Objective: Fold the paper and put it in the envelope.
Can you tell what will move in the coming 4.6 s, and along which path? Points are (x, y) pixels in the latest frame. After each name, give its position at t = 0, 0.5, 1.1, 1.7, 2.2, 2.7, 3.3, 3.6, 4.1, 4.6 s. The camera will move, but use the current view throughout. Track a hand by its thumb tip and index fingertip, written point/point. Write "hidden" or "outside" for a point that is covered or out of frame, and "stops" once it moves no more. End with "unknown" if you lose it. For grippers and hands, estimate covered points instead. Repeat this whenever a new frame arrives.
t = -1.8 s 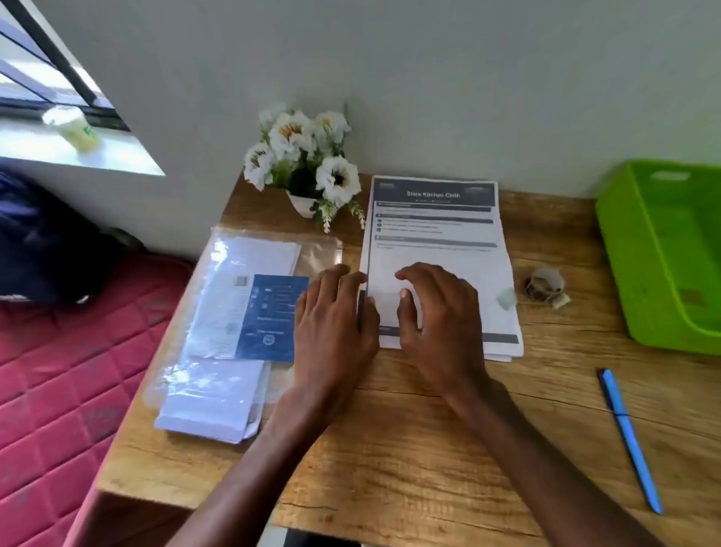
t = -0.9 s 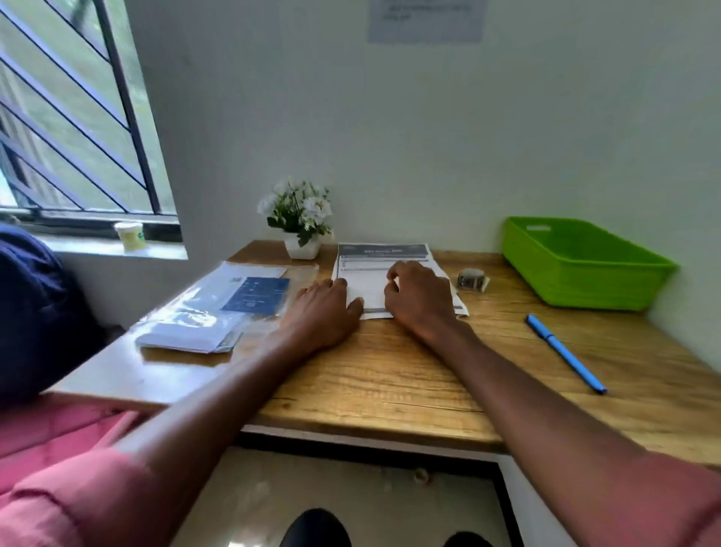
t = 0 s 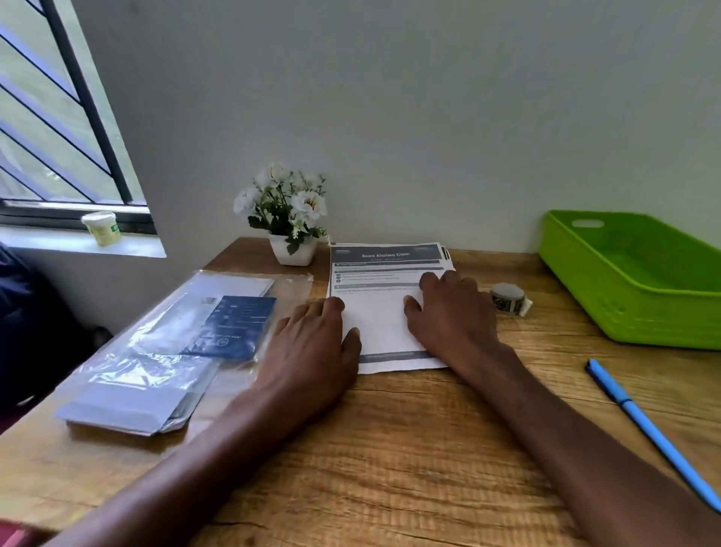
printed white paper sheet titled Store Kitchen Cloth: (389, 299) (389, 299) (401, 289) (400, 282) (400, 272) (401, 282) (399, 277) (400, 279) (394, 292) (388, 288)
left hand: (357, 327)/(343, 306) (361, 277)/(344, 259) (363, 244)/(338, 211) (357, 224)/(363, 207) (354, 216)/(357, 219) (359, 225)/(357, 224) (349, 221)/(349, 220) (342, 218)/(343, 221) (323, 223)/(335, 208) (337, 213)/(332, 199)
right hand: (408, 295)/(426, 286) (409, 294)/(430, 286) (452, 239)/(466, 228) (472, 216)/(469, 217) (450, 227)/(451, 230) (443, 223)/(443, 230) (449, 220)/(449, 223) (450, 221)/(454, 221) (468, 232)/(459, 219) (443, 227)/(454, 204)

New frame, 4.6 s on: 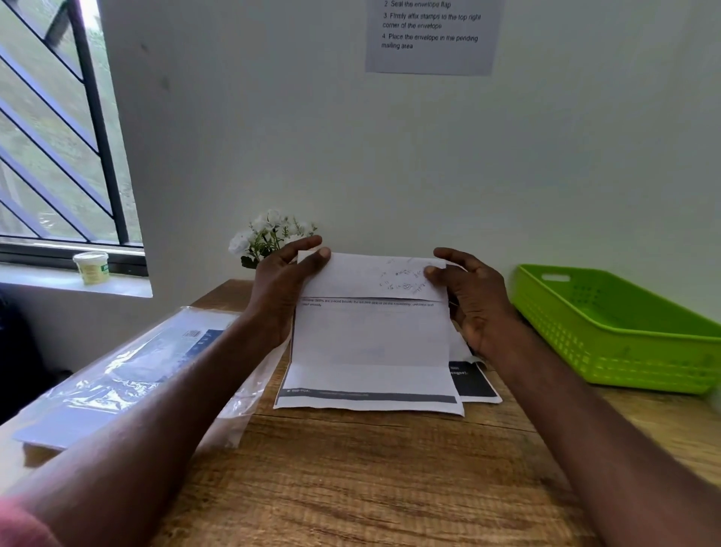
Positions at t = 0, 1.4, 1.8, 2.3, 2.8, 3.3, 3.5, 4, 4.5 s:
printed white paper sheet titled Store Kitchen Cloth: (372, 329) (385, 333) (381, 325) (382, 309) (378, 305) (373, 293) (371, 280) (380, 269) (379, 273)
left hand: (327, 255)/(323, 243) (333, 249)/(329, 261) (334, 259)/(336, 265) (333, 270)/(333, 266) (320, 272)/(320, 258) (314, 260)/(320, 247) (308, 258)/(298, 233) (339, 271)/(329, 255) (329, 265)/(327, 259)
right hand: (423, 272)/(432, 252) (429, 266)/(437, 260) (434, 259)/(442, 255) (420, 276)/(427, 268) (436, 282)/(440, 263) (455, 275)/(436, 262) (426, 257)/(431, 258) (415, 274)/(426, 261) (421, 274)/(430, 269)

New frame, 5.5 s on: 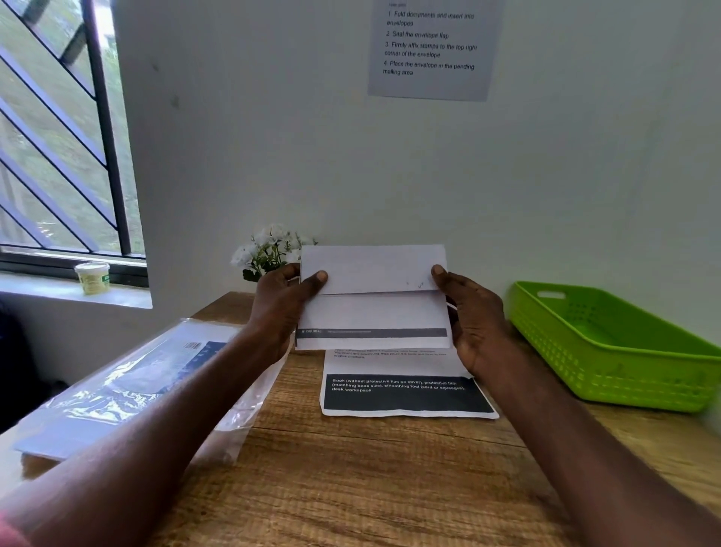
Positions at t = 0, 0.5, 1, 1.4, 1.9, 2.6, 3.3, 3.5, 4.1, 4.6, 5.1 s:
printed white paper sheet titled Store Kitchen Cloth: (374, 295) (384, 293) (378, 293) (368, 313) (396, 378) outside outside outside outside outside (346, 328)
left hand: (325, 275)/(321, 268) (333, 286)/(329, 276) (309, 278)/(327, 274) (309, 280)/(328, 274) (354, 307)/(362, 324) (394, 476)/(388, 416) (361, 507)/(369, 437) (371, 499)/(356, 424) (388, 513)/(366, 443) (385, 447)/(372, 435) (354, 302)/(343, 298)
right hand: (429, 272)/(433, 276) (432, 287)/(444, 284) (441, 296)/(434, 282) (449, 295)/(430, 284) (478, 300)/(474, 305) (389, 485)/(385, 437) (432, 515)/(419, 443) (436, 504)/(442, 432) (434, 517)/(475, 427) (436, 481)/(506, 403) (396, 316)/(404, 308)

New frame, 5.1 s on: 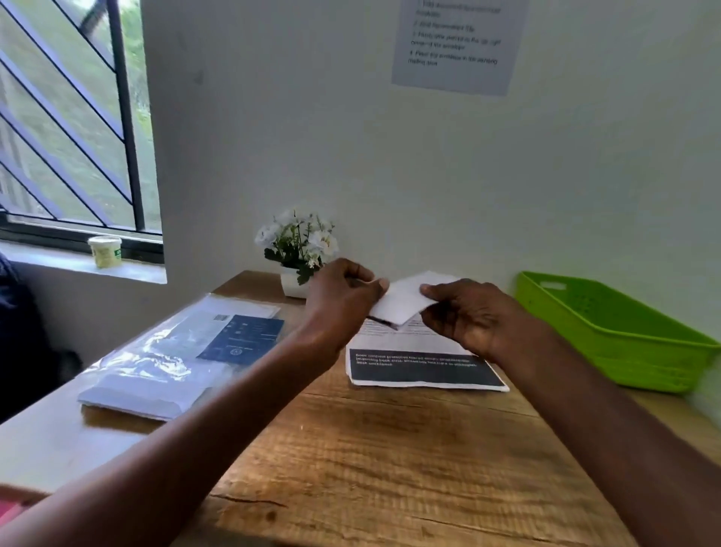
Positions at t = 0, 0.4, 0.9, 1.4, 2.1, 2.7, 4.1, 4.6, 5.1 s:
printed white paper sheet titled Store Kitchen Cloth: (408, 297) (399, 333) (404, 332) (343, 341) (343, 341) (343, 341) (397, 325) (406, 322) (405, 326)
long white envelope with yellow flap strip: (184, 359) (184, 359) (184, 359) (184, 359) (161, 366) (199, 340) (335, 359) (337, 392) (345, 394)
left hand: (381, 281)/(370, 278) (406, 355)/(362, 332) (383, 350)/(368, 340) (252, 246)/(258, 250) (176, 308)/(178, 326) (185, 304)/(189, 312) (335, 288)/(336, 281) (338, 321)/(342, 320) (342, 305)/(338, 310)
right hand: (418, 296)/(425, 289) (401, 325)/(425, 309) (403, 325)/(433, 322) (344, 324)/(345, 308) (132, 427)/(149, 398) (222, 309)/(226, 302) (399, 325)/(424, 313) (387, 329)/(415, 328) (398, 320)/(421, 310)

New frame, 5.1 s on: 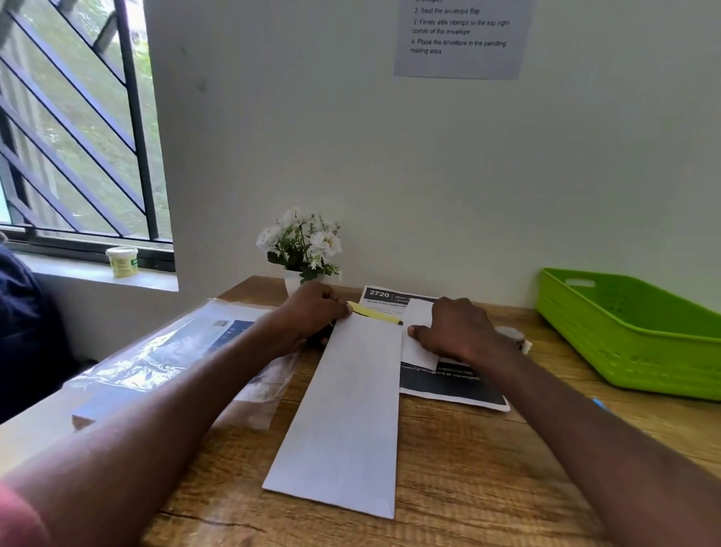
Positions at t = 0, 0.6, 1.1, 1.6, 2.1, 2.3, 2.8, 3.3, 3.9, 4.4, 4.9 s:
printed white paper sheet titled Store Kitchen Cloth: (416, 330) (426, 324) (428, 338) (420, 332) (421, 341) (423, 339) (430, 350) (422, 345) (434, 280) (419, 296) (461, 279)
long white envelope with yellow flap strip: (349, 404) (358, 397) (366, 407) (393, 384) (373, 390) (370, 387) (375, 374) (359, 383) (343, 408) (333, 412) (336, 392)
left hand: (347, 309)/(342, 314) (350, 300)/(349, 305) (399, 338)/(382, 320) (360, 301)/(356, 307) (360, 302)/(355, 306) (364, 300)/(357, 303) (364, 288)/(359, 291) (355, 285)/(347, 298) (385, 294)/(376, 306) (397, 292)/(388, 303) (397, 325)/(391, 323)
right hand: (407, 324)/(432, 312) (407, 329)/(443, 324) (445, 327)/(440, 327) (431, 341)/(436, 335) (414, 343)/(431, 334) (405, 347)/(426, 315) (430, 330)/(428, 329) (398, 355)/(434, 338) (430, 285)/(427, 286) (411, 303)/(417, 295) (450, 280)/(457, 278)

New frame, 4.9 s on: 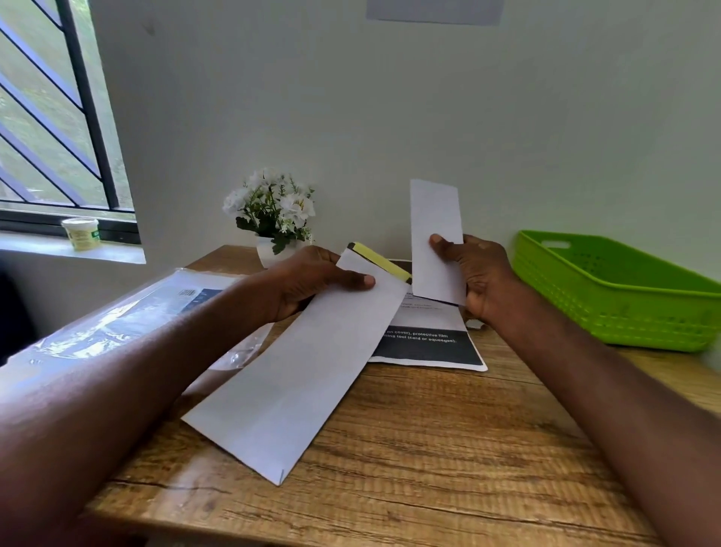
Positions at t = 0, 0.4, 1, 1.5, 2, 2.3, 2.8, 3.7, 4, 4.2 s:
printed white paper sheet titled Store Kitchen Cloth: (436, 240) (430, 247) (435, 212) (434, 202) (401, 213) (407, 219) (416, 230) (405, 239) (401, 243) (400, 245)
long white envelope with yellow flap strip: (309, 358) (309, 359) (311, 366) (309, 367) (321, 372) (317, 360) (312, 359) (304, 357) stops
left hand: (370, 288)/(365, 287) (374, 290)/(371, 287) (381, 292)/(385, 290) (382, 293)/(386, 292) (382, 286)/(385, 283) (375, 279)/(379, 279) (376, 282)/(377, 283) stops
right hand: (425, 242)/(432, 240) (427, 235)/(447, 211) (426, 243)/(427, 221) (427, 234)/(428, 215) (406, 230)/(400, 214) (409, 236)/(405, 221) (408, 250)/(418, 241) (416, 239)/(423, 245) (413, 243)/(420, 250) (410, 251)/(418, 254)

